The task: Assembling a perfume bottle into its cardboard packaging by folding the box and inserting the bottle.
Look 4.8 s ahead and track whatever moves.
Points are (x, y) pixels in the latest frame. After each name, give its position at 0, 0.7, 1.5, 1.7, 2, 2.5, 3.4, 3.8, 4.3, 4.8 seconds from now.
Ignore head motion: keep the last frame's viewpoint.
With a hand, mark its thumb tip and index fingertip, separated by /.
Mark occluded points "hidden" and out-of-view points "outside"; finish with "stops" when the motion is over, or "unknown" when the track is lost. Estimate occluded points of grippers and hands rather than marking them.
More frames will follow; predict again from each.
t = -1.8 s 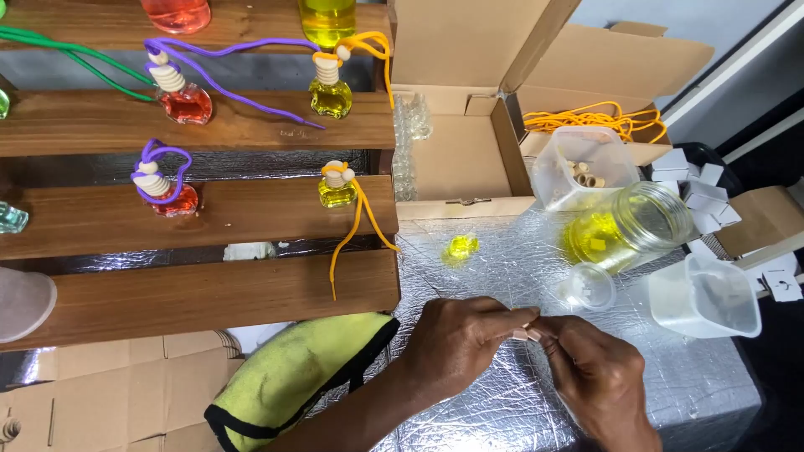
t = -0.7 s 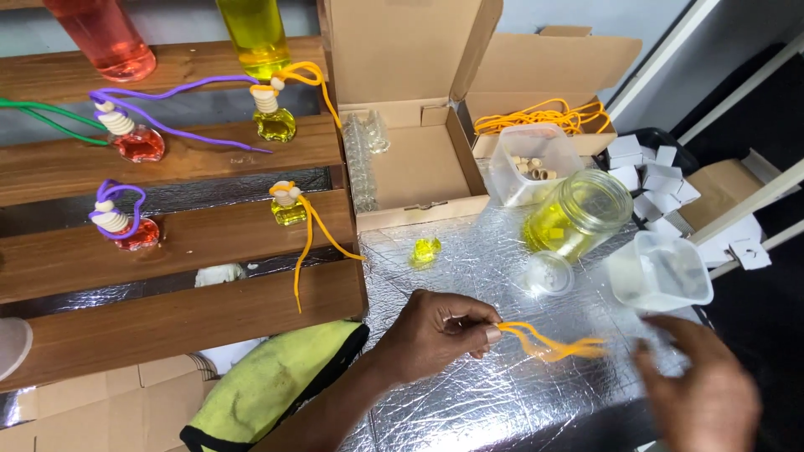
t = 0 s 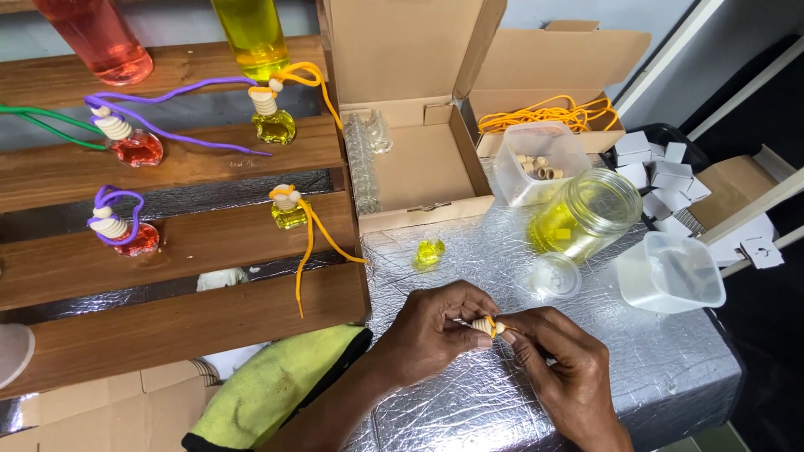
wooden cap with orange cord: (486, 326) (483, 320) (431, 238) (427, 246) (441, 255) (439, 250) (436, 251) (440, 253) stops
left hand: (493, 346)/(495, 315) (486, 329)/(477, 262) (439, 261)/(431, 242) (441, 260)/(437, 251) (441, 270)/(436, 256) (436, 270)/(435, 254) (438, 269)/(438, 254) stops
right hand: (509, 336)/(498, 321) (486, 338)/(478, 303) (441, 243)/(427, 229) (437, 244)/(423, 240) (438, 258)/(456, 258) (444, 254)/(449, 254) (447, 257)/(434, 248) (444, 259)/(443, 254) stops

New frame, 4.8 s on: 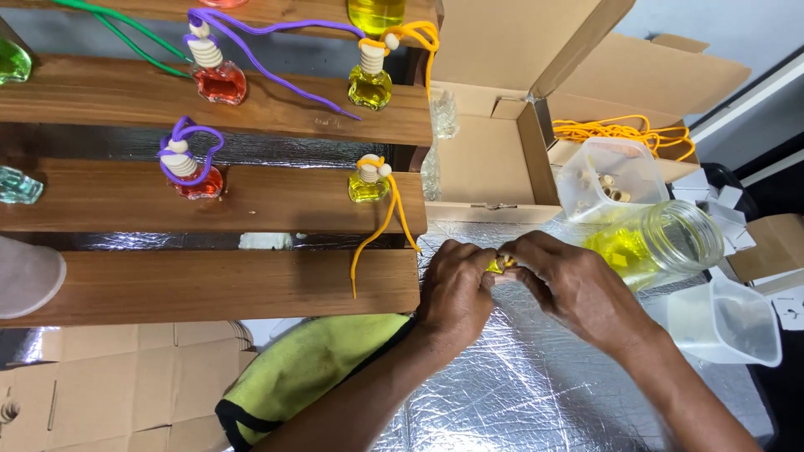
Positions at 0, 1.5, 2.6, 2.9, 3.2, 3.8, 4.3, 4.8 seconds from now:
wooden cap with orange cord: (506, 261) (502, 254) (492, 246) (501, 265) (504, 264) (500, 255) (512, 262) (512, 262)
small foldable cardboard box: (116, 392) (116, 392) (116, 392) (116, 392) (116, 392) (116, 392) (85, 388) (106, 364)
left hand: (489, 275)/(494, 264) (484, 265)/(486, 248) (475, 263)/(481, 244) (476, 258)/(483, 242) (476, 262)/(484, 243) (493, 308)/(498, 253) (228, 382)/(225, 339) (198, 380)/(183, 288)
right hand: (513, 268)/(505, 263) (517, 262)/(512, 248) (649, 337)/(649, 313) (512, 264)/(510, 259) (497, 281)/(509, 246) (510, 271)/(508, 248) (540, 289)/(546, 255) (571, 283)/(569, 259)

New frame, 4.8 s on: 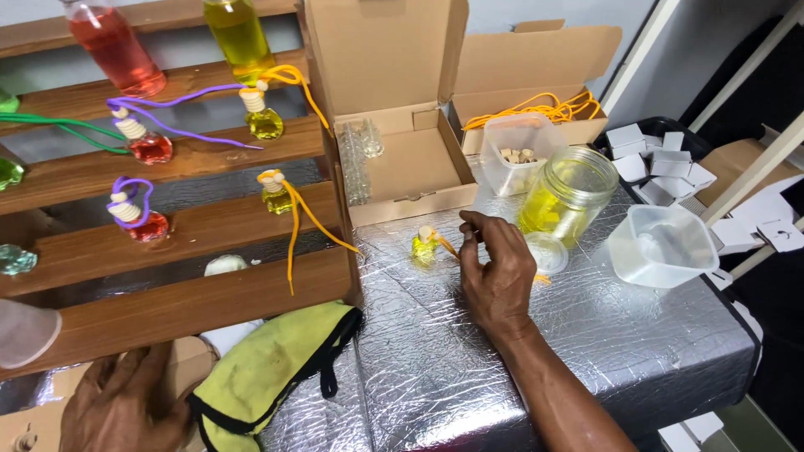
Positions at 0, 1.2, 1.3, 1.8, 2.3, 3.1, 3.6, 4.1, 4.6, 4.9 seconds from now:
small foldable cardboard box: (107, 402) (123, 391) (291, 337) (433, 269) (460, 240) (421, 279) (408, 274) (417, 279) (425, 287) (422, 299)
left hand: (187, 404)/(164, 325) (191, 389)/(180, 356) (255, 332)/(240, 302) (410, 258)/(393, 217) (401, 276)/(393, 215) (374, 250)/(351, 204) (389, 265)/(377, 226) (403, 271)/(382, 222) (410, 275)/(400, 236) (413, 275)/(398, 246)
right hand: (472, 235)/(463, 214) (455, 233)/(445, 218) (473, 241)/(437, 227) (457, 231)/(455, 232) (497, 216)/(499, 220) (453, 260)/(460, 256) (415, 275)/(431, 219) (445, 256)/(449, 225) (454, 260)/(463, 201) (455, 252)/(446, 233)

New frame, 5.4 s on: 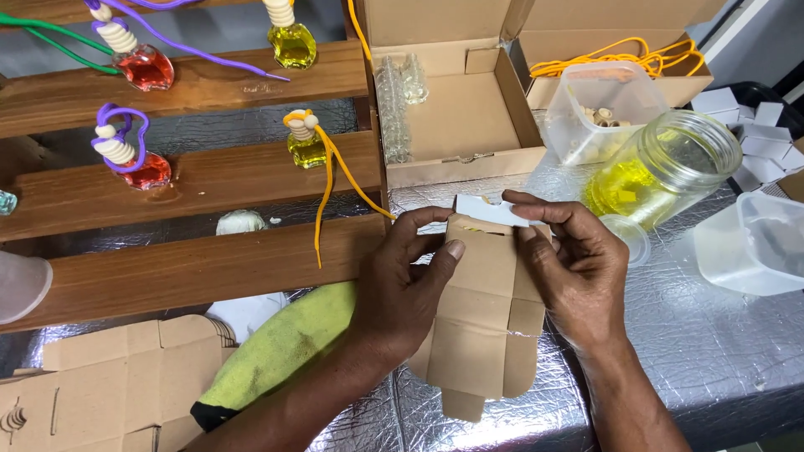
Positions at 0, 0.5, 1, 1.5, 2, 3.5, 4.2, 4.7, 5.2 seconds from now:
small foldable cardboard box: (481, 304) (481, 309) (478, 308) (475, 315) (487, 305) (482, 336) (474, 309) (472, 286) (466, 298)
left hand: (457, 246)/(453, 220) (466, 253)/(454, 228) (458, 248)/(447, 221) (449, 246)/(441, 227) (460, 261)/(459, 240) (517, 333)/(478, 262) (496, 315)/(454, 244) (467, 276)/(439, 232) (449, 254)/(441, 241)
right hand: (521, 229)/(516, 214) (514, 236)/(526, 210) (550, 232)/(522, 183) (546, 239)/(500, 205) (534, 221)/(532, 242) (525, 226)/(525, 260) (535, 227)/(507, 220) (484, 247)/(492, 233) (498, 241)/(489, 240)

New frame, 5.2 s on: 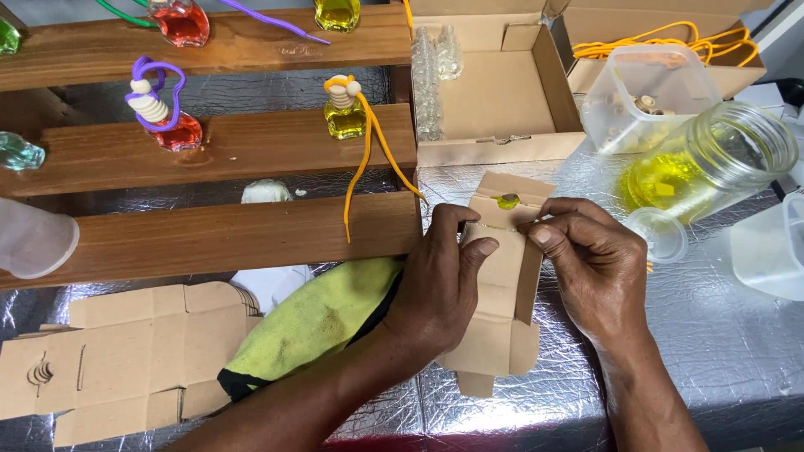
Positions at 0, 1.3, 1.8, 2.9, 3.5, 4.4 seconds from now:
small foldable cardboard box: (498, 284) (504, 309) (518, 296) (533, 318) (543, 287) (518, 266)
left hand: (485, 237)/(475, 224) (488, 234)/(497, 228) (495, 237)/(502, 213) (505, 271)/(515, 206) (513, 256)/(493, 186) (479, 245)/(489, 219)
right hand: (535, 227)/(525, 226) (521, 233)/(520, 226) (538, 246)/(562, 159) (510, 292)/(519, 200) (571, 255)/(568, 231) (524, 299)/(539, 242)

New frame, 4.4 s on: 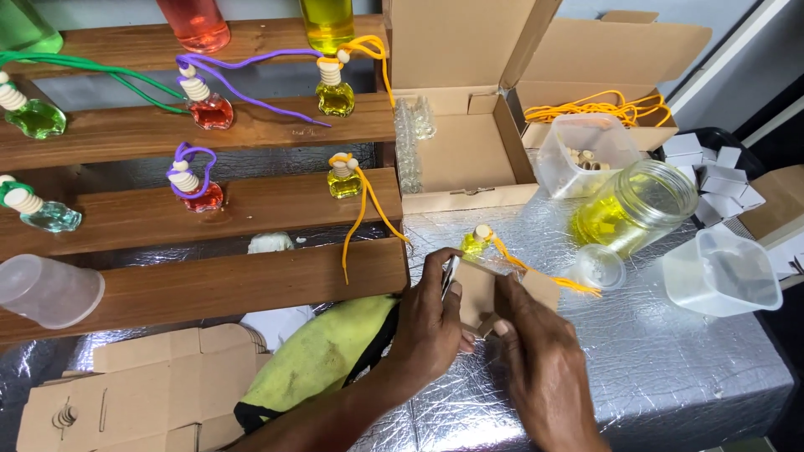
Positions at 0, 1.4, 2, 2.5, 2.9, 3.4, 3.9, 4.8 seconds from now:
small glass bottle of yellow perfume: (474, 245) (522, 214) (471, 299) (468, 301) (469, 300) (469, 304) stops
wooden cap with orange cord: (482, 232) (541, 202) (479, 278) (472, 279) (472, 281) (467, 278) (470, 281) (471, 283)
right hand: (496, 326)/(506, 278) (531, 214)/(527, 188) (478, 289)/(491, 280) (490, 302)/(484, 256) (531, 316)/(529, 307) (475, 279)/(476, 270) (495, 326)/(480, 309) (483, 309)/(485, 303)

